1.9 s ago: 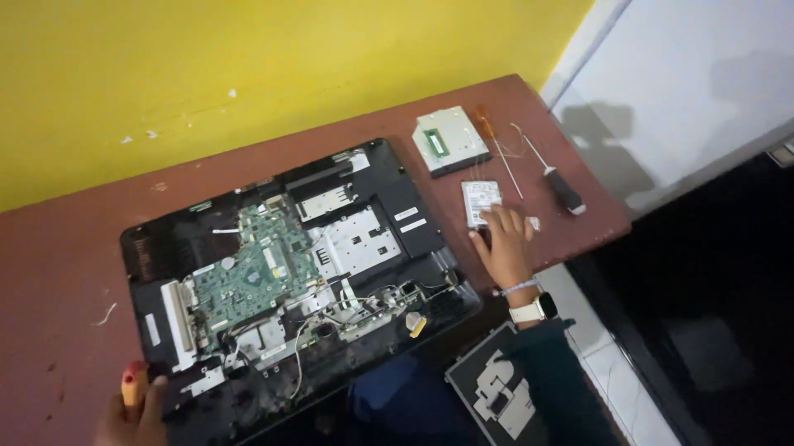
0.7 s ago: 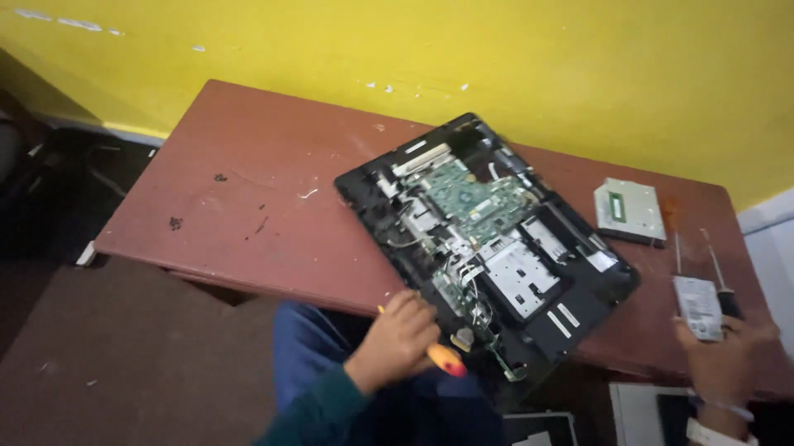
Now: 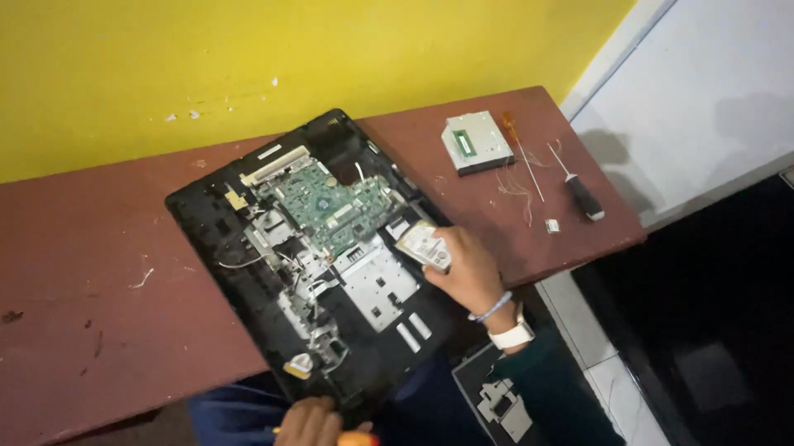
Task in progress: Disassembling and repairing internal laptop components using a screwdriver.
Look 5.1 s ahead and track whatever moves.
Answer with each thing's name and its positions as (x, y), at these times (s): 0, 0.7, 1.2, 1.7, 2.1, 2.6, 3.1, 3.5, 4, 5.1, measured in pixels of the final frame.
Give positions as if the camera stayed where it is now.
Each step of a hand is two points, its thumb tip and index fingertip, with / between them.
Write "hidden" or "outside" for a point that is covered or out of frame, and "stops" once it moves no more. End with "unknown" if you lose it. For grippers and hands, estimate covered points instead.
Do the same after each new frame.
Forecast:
open black laptop chassis with green motherboard: (330, 258) (326, 271) (323, 270) (315, 263) (319, 262) (313, 262) (317, 263) (321, 256) (319, 256) (327, 241)
silver hard drive with white label: (426, 247) (406, 249) (412, 246) (398, 236) (404, 239) (398, 240) (407, 257) (407, 252) (410, 254) (410, 259)
orange screwdriver with red cap: (347, 439) (419, 368) (418, 367) (418, 367) (420, 368) (417, 368) (390, 384) (387, 385) (385, 383) (398, 372)
left hand: (368, 412)/(340, 413) (408, 362)/(403, 349) (406, 358)/(403, 352) (400, 353)/(403, 337) (401, 356)/(405, 337) (407, 354)/(405, 337) (388, 367)/(383, 357) (386, 364)/(381, 363) (386, 369)/(381, 362) (406, 357)/(380, 346)
right hand: (431, 264)/(440, 230) (406, 265)/(416, 243) (410, 266)/(414, 244) (397, 253)/(400, 236) (405, 259)/(406, 240) (397, 259)/(394, 238) (433, 289)/(418, 259) (421, 281)/(411, 250) (422, 285)/(402, 259) (411, 289)/(379, 229)

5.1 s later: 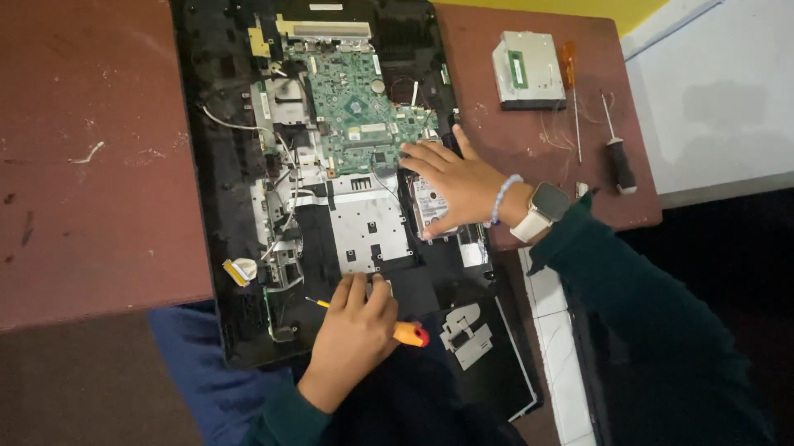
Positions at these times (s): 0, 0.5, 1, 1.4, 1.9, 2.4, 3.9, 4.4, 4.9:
open black laptop chassis with green motherboard: (337, 161) (335, 161) (331, 164) (342, 172) (343, 162) (345, 159) (328, 181) (329, 183) (338, 181)
orange screwdriver with red cap: (398, 331) (399, 330) (395, 336) (395, 334) (437, 197) (447, 193) hidden hidden hidden
left hand: (410, 317)/(382, 299) (420, 320)/(384, 296) (409, 324)/(385, 292) (383, 324)/(384, 313) (437, 241)/(423, 178) (439, 232)/(432, 176) unknown
right hand: (424, 238)/(400, 158) (430, 248)/(401, 162) (425, 246)/(401, 145) (436, 241)/(457, 137) (462, 231)/(481, 172) (466, 227)/(478, 184) (447, 287)/(450, 260) (451, 285)/(450, 260) (481, 282)/(499, 236)

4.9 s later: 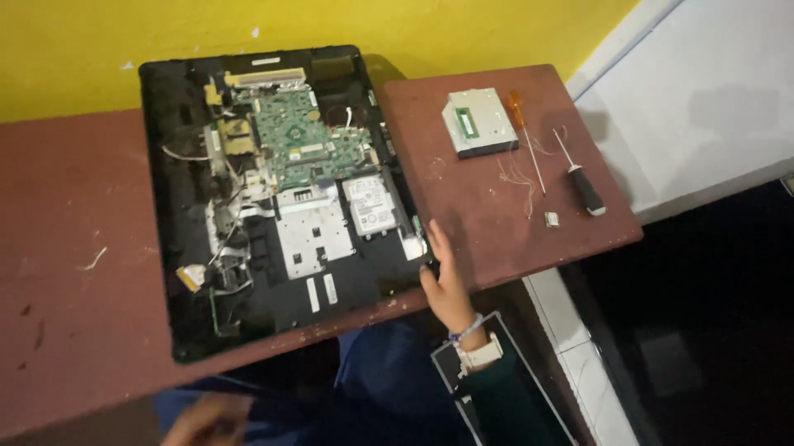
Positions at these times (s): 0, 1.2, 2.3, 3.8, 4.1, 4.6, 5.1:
orange screwdriver with red cap: hidden (203, 306) (240, 356) outside outside outside outside
tiny black screw: hidden hidden hidden outside (0, 291) outside (29, 307)
left hand: (241, 433)/(245, 403) (229, 277)/(244, 289) (259, 364)/(273, 354) outside outside outside outside
right hand: (424, 268)/(432, 222) (432, 254)/(429, 219) (394, 288)/(391, 266) (236, 341)/(236, 308) (239, 338)/(239, 309) (242, 334)/(236, 306) (225, 314)/(215, 296)

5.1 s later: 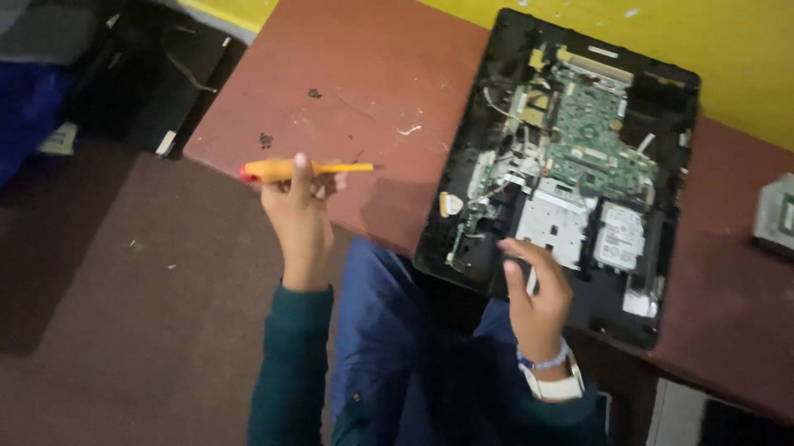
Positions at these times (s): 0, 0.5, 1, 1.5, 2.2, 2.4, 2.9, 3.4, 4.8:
orange screwdriver with red cap: (288, 170) (458, 238) (547, 262) (563, 270) (540, 280) (558, 285) (700, 243) (677, 240) (656, 246)
tiny black screw: (381, 166) (572, 277) (641, 306) (648, 313) (630, 311) hidden hidden hidden hidden
left hand: (303, 156)/(301, 163) (486, 233)/(471, 234) (605, 270)/(564, 256) (630, 284)/(587, 269) (605, 281)/(569, 274) (608, 286)/(581, 282) (717, 272)/(703, 238) (697, 266)/(679, 233) (670, 269)/(656, 242)
right hand: (505, 259)/(506, 241) (566, 281)/(565, 259) (616, 295)/(627, 291) (621, 296)/(629, 291) (611, 297)/(616, 300) (636, 300)/(624, 303) (626, 270)/(645, 272) (611, 266)/(627, 271) (620, 264)/(625, 269)

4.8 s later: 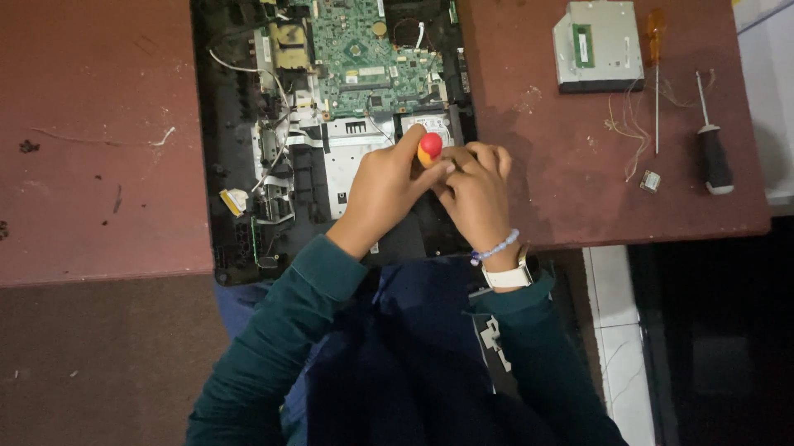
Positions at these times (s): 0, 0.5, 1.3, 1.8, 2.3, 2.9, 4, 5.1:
orange screwdriver with red cap: (427, 154) (426, 160) (379, 136) (378, 136) (377, 136) (384, 138) (406, 144) (369, 127)
left hand: (449, 171)/(426, 149) (450, 175)/(423, 158) (407, 139)/(384, 138) (406, 139)/(385, 134) (404, 138)/(383, 133) (411, 141)/(388, 137) (436, 160)/(409, 141) (400, 131)/(387, 128)
right hand: (431, 179)/(438, 182) (430, 178)/(437, 180) (432, 180)/(434, 178) (432, 179)/(433, 177) (433, 179)/(433, 178) (427, 188)/(433, 166) (442, 171)/(444, 161) (433, 182)/(436, 176)

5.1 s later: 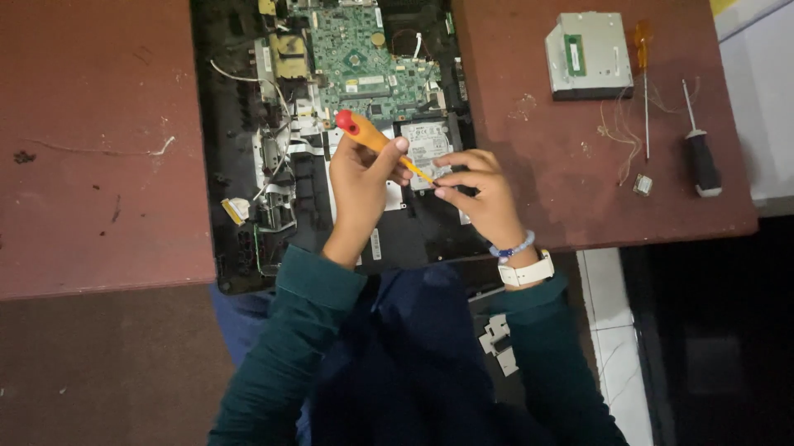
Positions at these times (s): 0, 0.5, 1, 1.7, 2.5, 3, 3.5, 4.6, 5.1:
orange screwdriver with red cap: (371, 138) (330, 248) outside outside (243, 395) (265, 334) (245, 324) (424, 163) (425, 163)
tiny black screw: (438, 187) (463, 230) (434, 378) outside (412, 387) (410, 342) (387, 332) hidden hidden
left hand: (402, 141)/(388, 138) (417, 241)/(376, 230) outside/(285, 395) outside (293, 377)/(289, 368) (296, 320)/(299, 313) (278, 309)/(275, 301) (453, 180)/(420, 169) (452, 181)/(422, 167)
right hand: (434, 190)/(437, 184) (467, 230)/(464, 214) (446, 353)/(444, 333) (423, 420)/(420, 402) (416, 381)/(425, 370) (409, 337)/(416, 338) (389, 333)/(396, 326) (473, 220)/(477, 179) (473, 221)/(477, 180)

